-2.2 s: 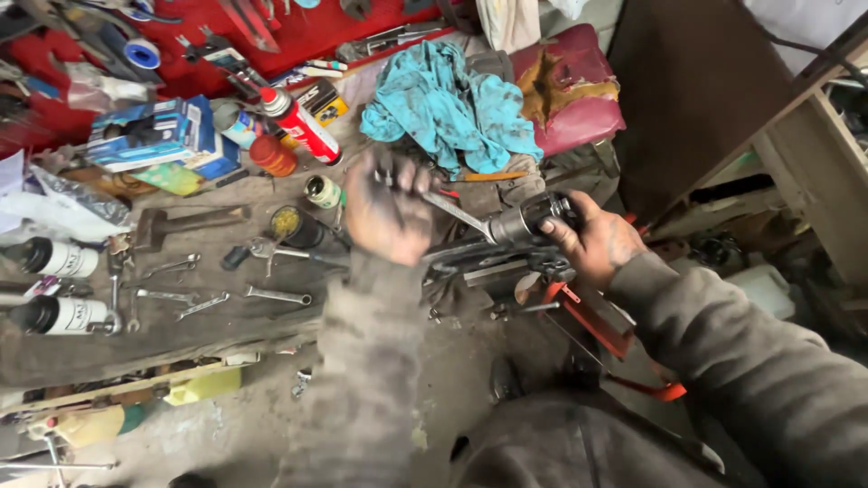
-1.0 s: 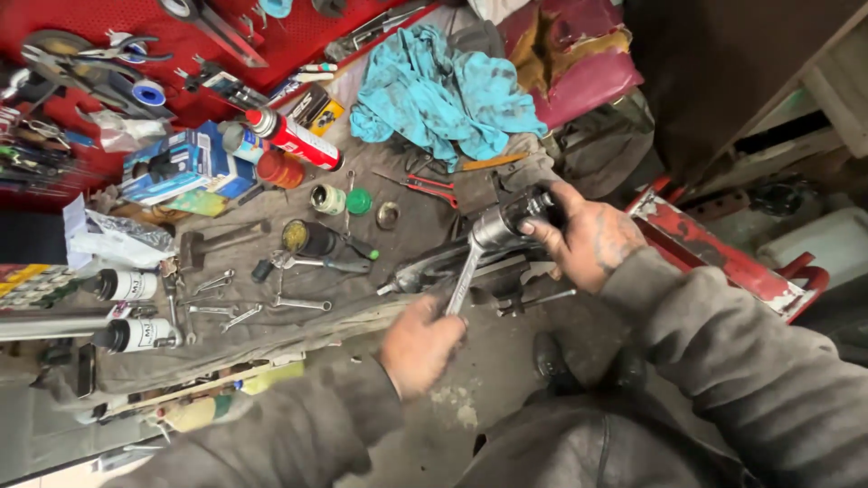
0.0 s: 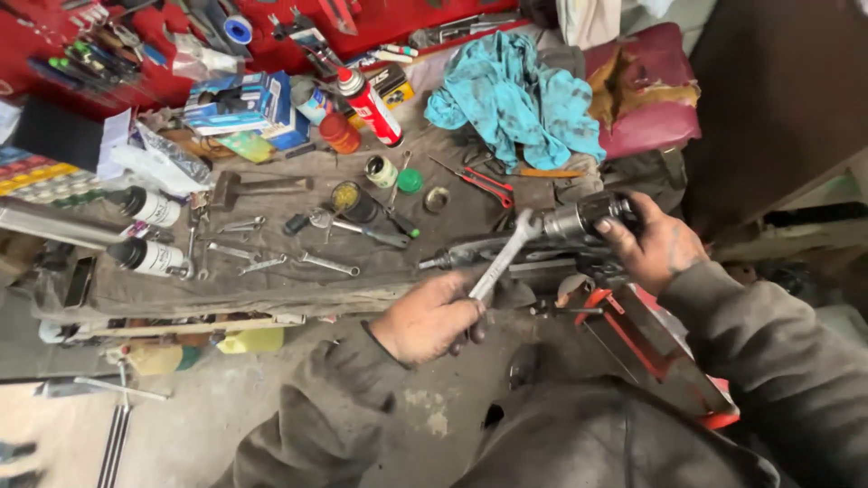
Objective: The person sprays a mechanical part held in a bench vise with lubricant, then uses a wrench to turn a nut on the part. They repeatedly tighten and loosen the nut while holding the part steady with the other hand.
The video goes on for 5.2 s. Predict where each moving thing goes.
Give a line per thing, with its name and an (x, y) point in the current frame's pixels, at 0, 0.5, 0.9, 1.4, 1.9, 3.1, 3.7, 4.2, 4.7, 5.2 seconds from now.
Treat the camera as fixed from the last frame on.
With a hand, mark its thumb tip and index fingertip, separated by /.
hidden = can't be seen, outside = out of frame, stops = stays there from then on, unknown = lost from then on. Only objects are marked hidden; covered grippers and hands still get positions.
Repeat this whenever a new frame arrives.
large silver open-end wrench: (496, 268) (470, 206) (453, 215) (450, 187) (488, 177) (493, 183) (466, 169) (473, 200) (499, 235) (509, 242)
left hand: (484, 308)/(498, 296) (447, 248)/(473, 214) (439, 230)/(451, 211) (443, 179)/(437, 168) (429, 98)/(447, 111) (455, 77)/(476, 100) (403, 79)/(427, 101) (442, 146)/(453, 171) (474, 236)/(482, 253) (475, 237)/(489, 263)

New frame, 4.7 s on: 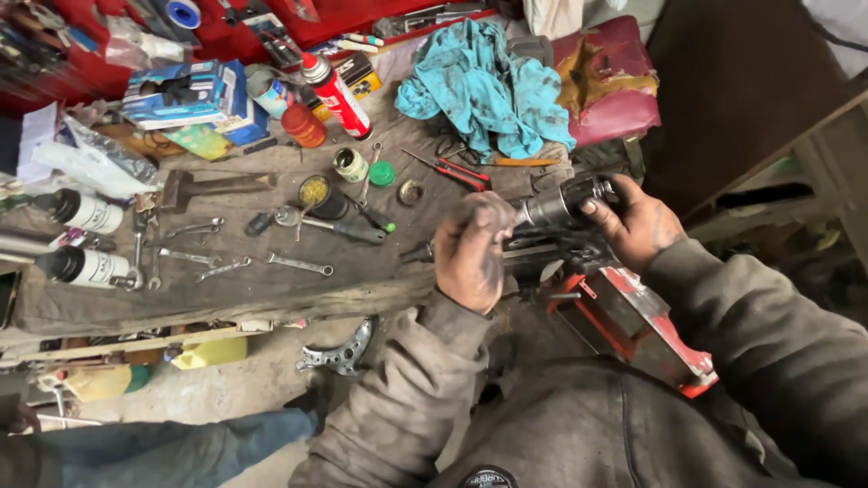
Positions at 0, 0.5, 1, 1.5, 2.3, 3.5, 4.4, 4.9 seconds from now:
large silver open-end wrench: (510, 217) (520, 225) (495, 209) (535, 183) (550, 252) (523, 264) (417, 194) (488, 156)
thin bent metal wrench: hidden (618, 199) (621, 201) (649, 222) (633, 206) (622, 202) (624, 200) (618, 189)
left hand: (485, 218)/(491, 237) (487, 220)/(497, 247) (506, 212)/(510, 211) (534, 292)/(530, 286) (601, 368)/(607, 347) (550, 373)/(544, 354) (401, 139)/(405, 148) (451, 36)/(463, 58)
right hand: (587, 210)/(604, 181) (596, 215)/(620, 192) (600, 226)/(624, 213) (646, 196)/(628, 220) (628, 186)/(617, 214) (620, 208)/(618, 217) (607, 210)/(609, 215) (585, 216)/(631, 168)

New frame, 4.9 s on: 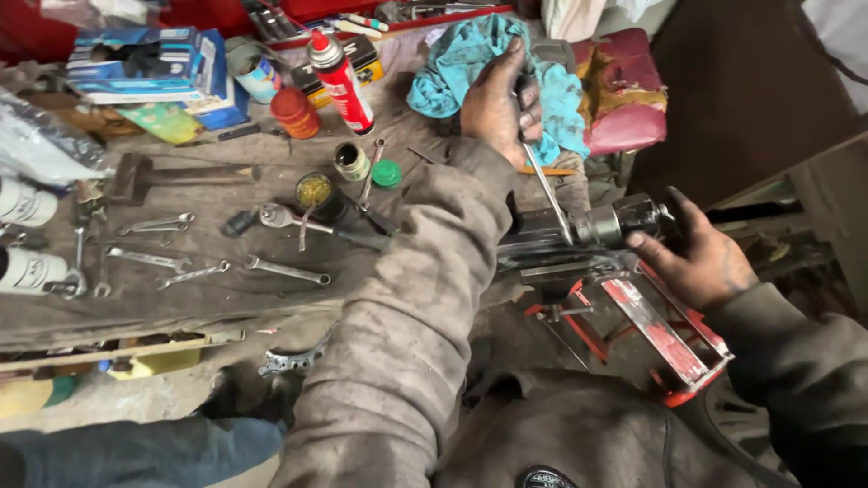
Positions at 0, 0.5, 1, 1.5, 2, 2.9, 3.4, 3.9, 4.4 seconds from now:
large silver open-end wrench: (541, 175) (542, 173) (540, 168) (550, 167) (552, 173) (605, 283) (537, 195) (539, 168) (541, 179)
left hand: (516, 42)/(521, 67) (527, 45)/(531, 72) (525, 47)/(528, 75) (532, 55)/(539, 78) (522, 55)/(537, 79) (639, 355)/(610, 346) (493, 98)/(506, 113) (512, 50)/(528, 73) (517, 62)/(525, 91)
right hand: (635, 241)/(677, 192) (620, 243)/(654, 202) stops

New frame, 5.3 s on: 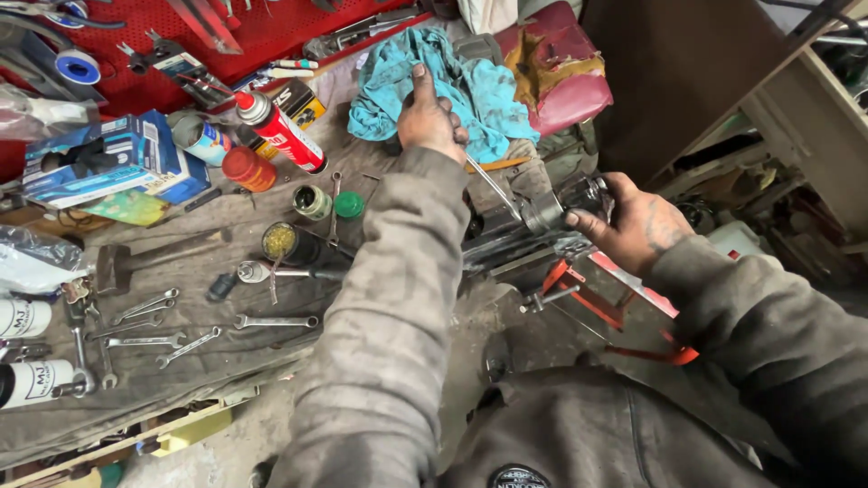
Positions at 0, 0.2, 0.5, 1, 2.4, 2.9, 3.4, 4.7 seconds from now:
large silver open-end wrench: (483, 174) (482, 171) (478, 184) (491, 187) (465, 194) (477, 177) (489, 184) (531, 288)
left hand: (414, 62)/(433, 85) (420, 67)/(438, 92) (410, 87)/(427, 115) (416, 91)/(444, 128) (391, 102)/(418, 130) (419, 72)/(444, 100) (442, 80)/(463, 100) (553, 332)/(535, 335)

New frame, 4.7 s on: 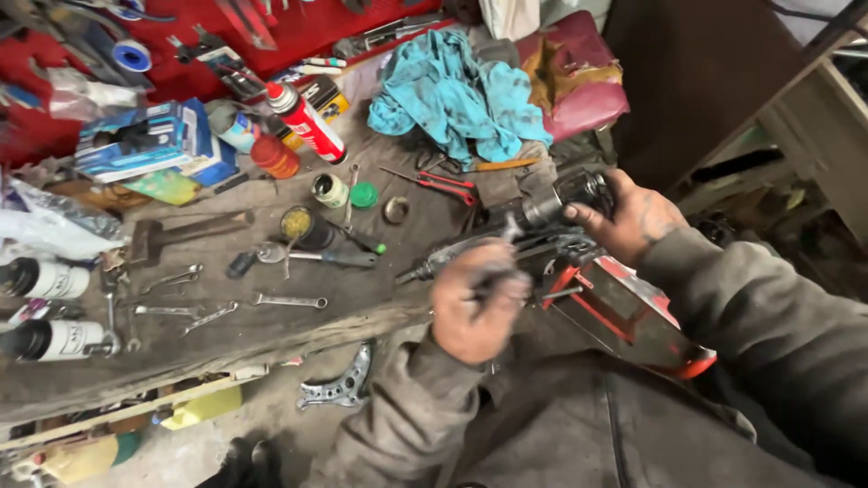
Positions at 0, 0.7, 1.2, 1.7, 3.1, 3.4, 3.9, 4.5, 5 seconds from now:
large silver open-end wrench: (507, 239) (467, 160) (483, 169) (512, 238) (468, 162) (490, 164) (473, 175) (495, 206) (540, 171)
left hand: (524, 279)/(509, 284) (422, 64)/(438, 103) (439, 72)/(452, 107) (518, 260)/(515, 252) (427, 68)/(447, 83) (460, 44)/(470, 75) (416, 99)/(432, 125) (460, 194)/(459, 185) (498, 98)/(490, 129)
right hand: (567, 215)/(599, 180) (568, 212)/(598, 175) (567, 207)/(599, 173) (567, 210)/(599, 178) (564, 213)/(596, 177) (562, 206)/(595, 169) (565, 201)/(602, 167) (577, 204)/(609, 173) (581, 162)/(623, 138)

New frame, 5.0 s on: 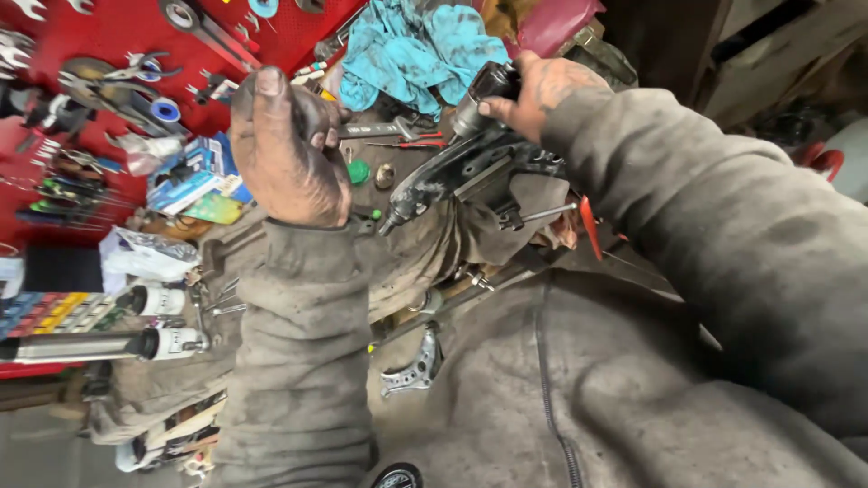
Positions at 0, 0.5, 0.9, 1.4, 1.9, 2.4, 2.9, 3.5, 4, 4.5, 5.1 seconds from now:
large silver open-end wrench: (358, 131) (368, 117) (390, 120) (405, 121) (412, 119) (420, 167) (363, 168) (405, 133) (416, 125) (402, 133) (356, 166)
left hand: (262, 82)/(294, 110) (269, 48)/(291, 68) (300, 59)/(321, 85) (332, 40)/(345, 71) (334, 41)/(351, 69) (365, 155)/(382, 175) (299, 138)/(325, 155) (331, 59)/(349, 87) (342, 49)/(363, 70) (352, 106)/(366, 120) (295, 137)/(320, 152)
right hand: (482, 109)/(529, 71) (490, 109)/(533, 77) (493, 128)/(535, 85) (490, 138)/(532, 91) (497, 138)/(537, 98) (503, 134)/(539, 97) (509, 145)/(545, 101) (509, 151)/(545, 103) (505, 144)/(540, 101) (482, 142)/(510, 107) (491, 135)/(530, 95)

